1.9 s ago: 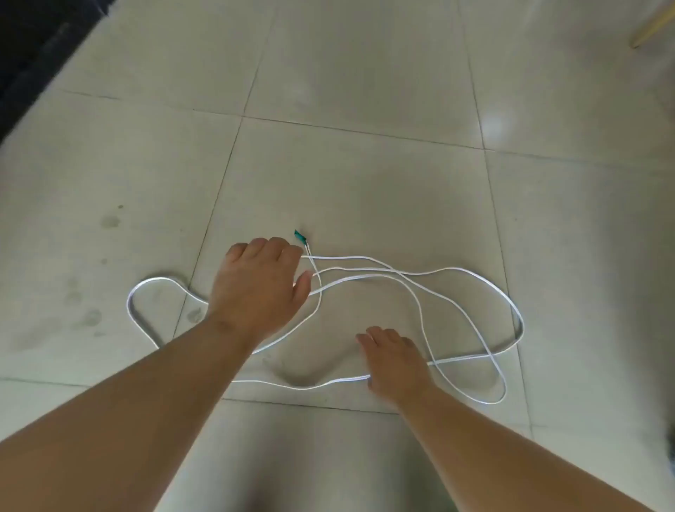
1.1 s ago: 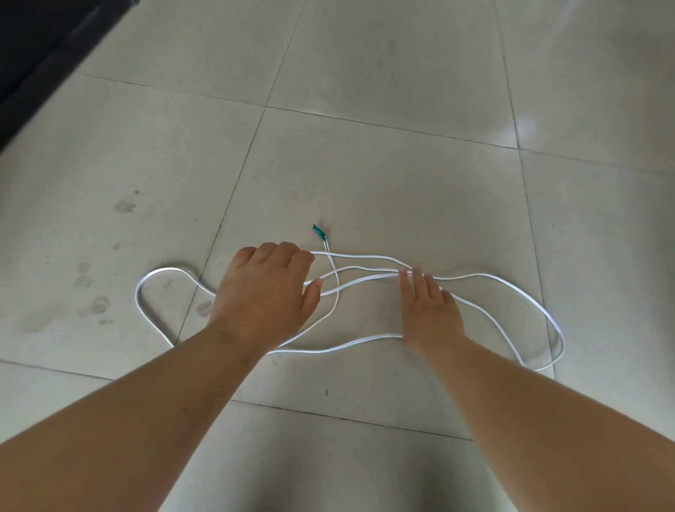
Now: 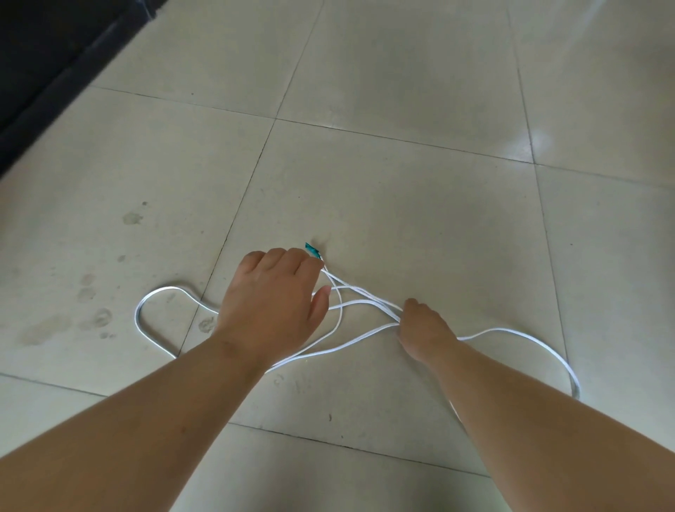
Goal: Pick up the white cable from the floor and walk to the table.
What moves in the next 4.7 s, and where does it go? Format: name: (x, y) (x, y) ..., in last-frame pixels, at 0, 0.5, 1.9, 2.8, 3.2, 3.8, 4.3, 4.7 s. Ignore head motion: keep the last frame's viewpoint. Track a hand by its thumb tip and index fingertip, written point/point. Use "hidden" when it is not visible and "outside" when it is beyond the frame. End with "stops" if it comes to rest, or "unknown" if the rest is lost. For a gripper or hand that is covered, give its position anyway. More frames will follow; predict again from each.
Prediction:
white cable with green connector: (378, 303) (370, 230) hidden hidden hidden hidden outside outside
left hand: (320, 285)/(307, 277) (301, 220)/(287, 222) unknown
right hand: (408, 317)/(410, 310) (404, 249)/(389, 235) unknown

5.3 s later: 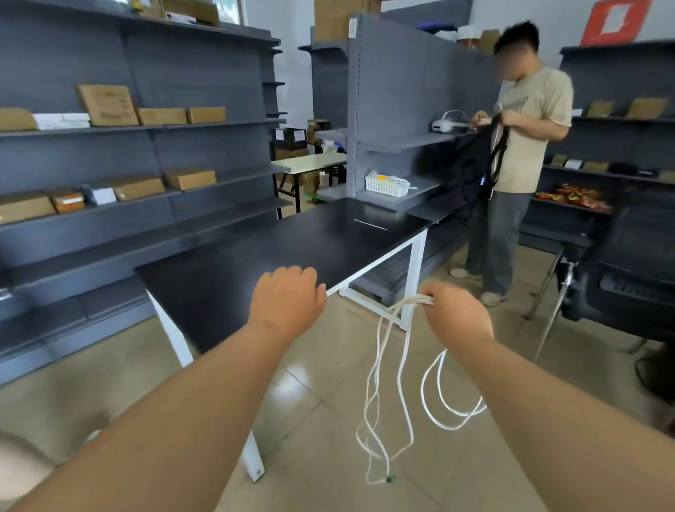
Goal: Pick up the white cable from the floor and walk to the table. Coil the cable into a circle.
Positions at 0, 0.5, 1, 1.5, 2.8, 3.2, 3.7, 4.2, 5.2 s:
white cable with green connector: (413, 301) (385, 179) (325, 96) (265, 116) (288, 211) (283, 208) (283, 208) (285, 210) (289, 185)
left hand: (318, 279)/(305, 284) (314, 202)/(304, 207) (274, 154)/(263, 158) (211, 147)/(201, 151) (251, 202)/(244, 208) (250, 207)/(243, 213) (246, 221)/(240, 227) (249, 218)/(242, 223) (264, 162)/(263, 159)
right hand: (438, 300)/(425, 299) (390, 182)/(384, 182) (327, 95)/(322, 95) (263, 118)/(262, 121) (303, 209)/(299, 207) (285, 224)/(280, 224) (290, 262)/(285, 263) (286, 249)/(283, 254) (266, 130)/(267, 129)

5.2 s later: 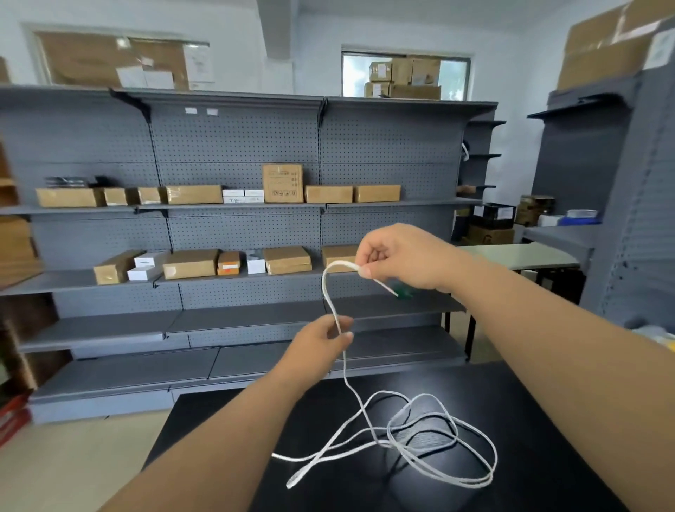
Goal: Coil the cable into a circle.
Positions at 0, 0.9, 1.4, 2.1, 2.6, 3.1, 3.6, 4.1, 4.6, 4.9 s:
white cable with green connector: (374, 433) (349, 423) (345, 419) (334, 431) (337, 397) (341, 408) (340, 427) (343, 421) (365, 384) (373, 365)
left hand: (351, 331)/(356, 319) (297, 301)/(303, 308) (282, 300)/(290, 303) (299, 293)/(300, 291) (326, 313)/(309, 306) (332, 316)/(317, 307) (333, 325)/(339, 338) (341, 300)/(352, 307) (371, 263)/(379, 273) (382, 259)/(390, 265)
right hand: (356, 273)/(356, 273) (339, 284)/(341, 279) (324, 314)/(328, 310) (340, 312)/(372, 295) (330, 314)/(327, 303) (327, 311)/(331, 313) (362, 278)/(363, 284) (414, 270)/(408, 275) (433, 281)/(431, 286) (436, 266)/(433, 253)

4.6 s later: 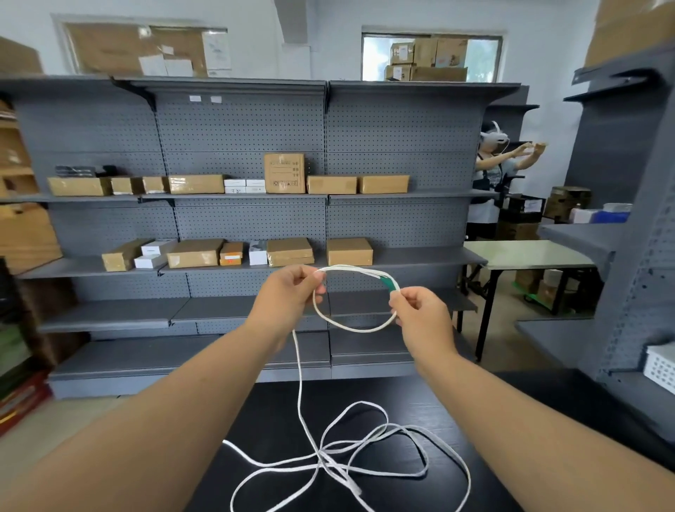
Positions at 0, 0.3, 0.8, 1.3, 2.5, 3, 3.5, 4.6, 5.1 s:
white cable with green connector: (301, 406) (316, 384) (311, 379) (305, 369) (298, 358) (284, 359) (290, 359) (297, 353) (299, 354)
left hand: (318, 270)/(327, 281) (334, 264)/(344, 272) (331, 275)/(339, 279) (326, 291)/(336, 293) (319, 259)/(324, 257) (326, 282)/(333, 282) (325, 286)/(331, 289) (327, 260)/(328, 266) (343, 269)/(341, 272)
right hand: (394, 292)/(390, 297) (398, 274)/(398, 258) (385, 278)/(382, 278) (375, 280)/(373, 277) (374, 273)/(371, 274) (376, 275)/(372, 274) (372, 270)/(366, 272) (366, 292)/(366, 308) (344, 281)/(347, 289)

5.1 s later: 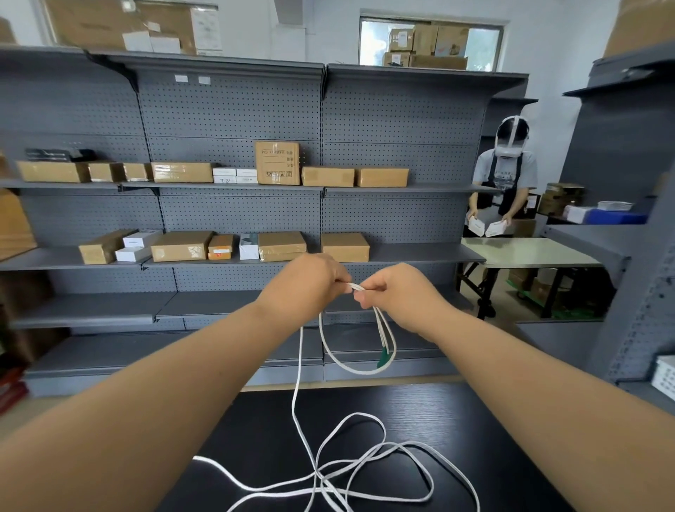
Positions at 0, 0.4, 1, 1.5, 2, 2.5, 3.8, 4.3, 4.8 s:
white cable with green connector: (298, 380) (321, 368) (309, 364) (283, 360) (291, 366) (316, 361) (327, 337) (317, 345) (333, 334)
left hand: (351, 280)/(348, 282) (345, 293)/(342, 288) (331, 290)/(328, 290) (325, 279)/(326, 283) (338, 292)/(341, 291) (333, 292)/(342, 299) (325, 272)/(333, 274) (337, 276)/(334, 289) (343, 282)/(344, 289)
right hand: (352, 294)/(354, 303) (372, 262)/(368, 269) (398, 260)/(392, 260) (381, 292)/(379, 285) (359, 297)/(354, 298) (386, 273)/(382, 276) (393, 274)/(389, 274) (358, 281)/(355, 267) (371, 271)/(370, 274)

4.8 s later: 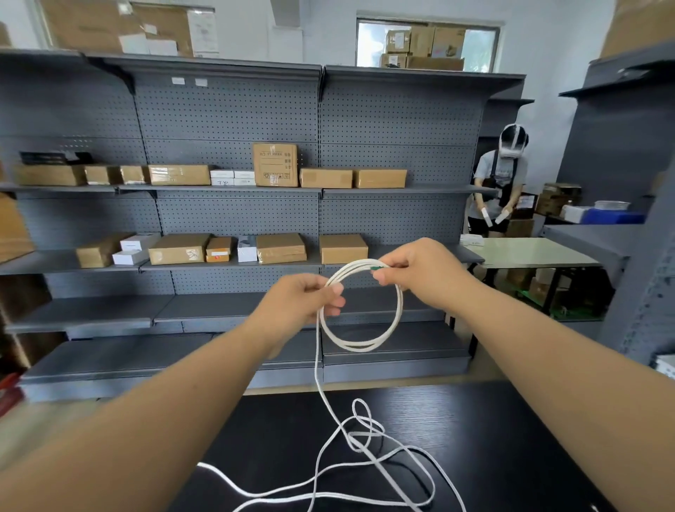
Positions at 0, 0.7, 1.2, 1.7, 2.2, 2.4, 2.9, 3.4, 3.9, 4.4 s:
white cable with green connector: (332, 338) (346, 304) (345, 304) (336, 312) (317, 326) (319, 346) (325, 336) (334, 330) (340, 309) (343, 293)
left hand: (341, 286)/(343, 292) (333, 281)/(339, 281) (328, 285)/(333, 286) (320, 273)/(323, 275) (337, 255)/(334, 262) (347, 268)/(344, 273) (334, 259)/(340, 263) (332, 284)/(340, 280) (328, 279)/(338, 286) (331, 272)/(336, 281)
right hand: (370, 274)/(369, 277) (396, 241)/(389, 236) (401, 252)/(398, 252) (390, 281)/(390, 282) (372, 277)/(375, 266) (352, 279)/(350, 270) (365, 261)/(362, 264) (377, 253)/(376, 260) (394, 235)/(391, 236) (411, 241)/(408, 239)

